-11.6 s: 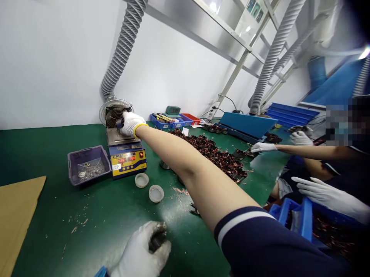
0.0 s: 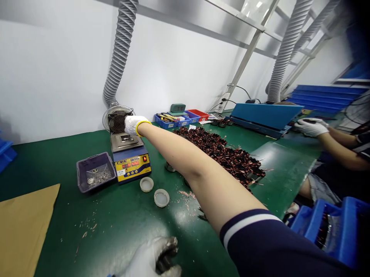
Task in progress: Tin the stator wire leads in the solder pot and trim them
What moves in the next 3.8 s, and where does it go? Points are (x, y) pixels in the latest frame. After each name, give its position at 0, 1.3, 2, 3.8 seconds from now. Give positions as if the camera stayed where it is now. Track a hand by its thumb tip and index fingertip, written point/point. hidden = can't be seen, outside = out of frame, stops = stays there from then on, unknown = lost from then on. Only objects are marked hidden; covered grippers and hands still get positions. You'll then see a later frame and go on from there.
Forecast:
small metal scraper: hidden (135, 136) (133, 136) (134, 144)
right hand: (123, 130)/(125, 127) (137, 136)/(139, 136) (136, 137)/(138, 136) (133, 148)/(134, 147)

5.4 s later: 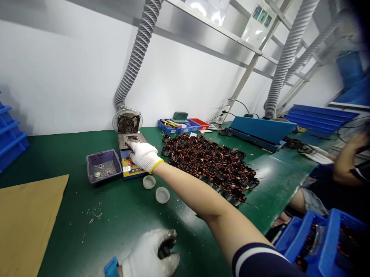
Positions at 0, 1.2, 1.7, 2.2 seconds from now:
left hand: (175, 260)/(176, 244) (175, 263)/(177, 248) (175, 262)/(177, 241) (169, 248)/(171, 237)
right hand: (131, 153)/(129, 148) (129, 151)/(128, 149) (128, 151)/(127, 148) (140, 149)/(137, 146)

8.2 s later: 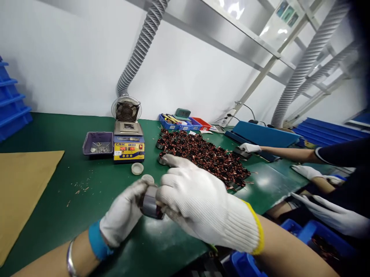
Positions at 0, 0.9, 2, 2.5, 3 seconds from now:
copper-wound stator with steel rim: (151, 202) (149, 208) (144, 188) (155, 225) (158, 203)
right hand: (162, 200)/(166, 204) (152, 190)/(155, 193) (157, 188)/(157, 190) (154, 208)/(161, 209) (160, 191)/(166, 197)

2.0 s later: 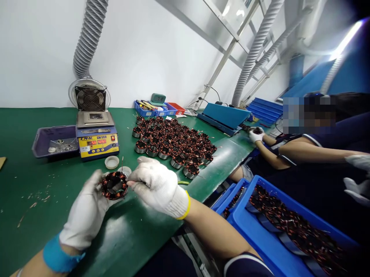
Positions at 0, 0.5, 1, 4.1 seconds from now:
copper-wound stator with steel rim: (114, 185) (128, 222) (124, 201) (109, 185)
left hand: (99, 170)/(108, 173) (126, 194)/(123, 189) unknown
right hand: (128, 182)/(128, 184) (122, 207)/(131, 205) (125, 187)/(134, 192) (122, 214)/(131, 177)

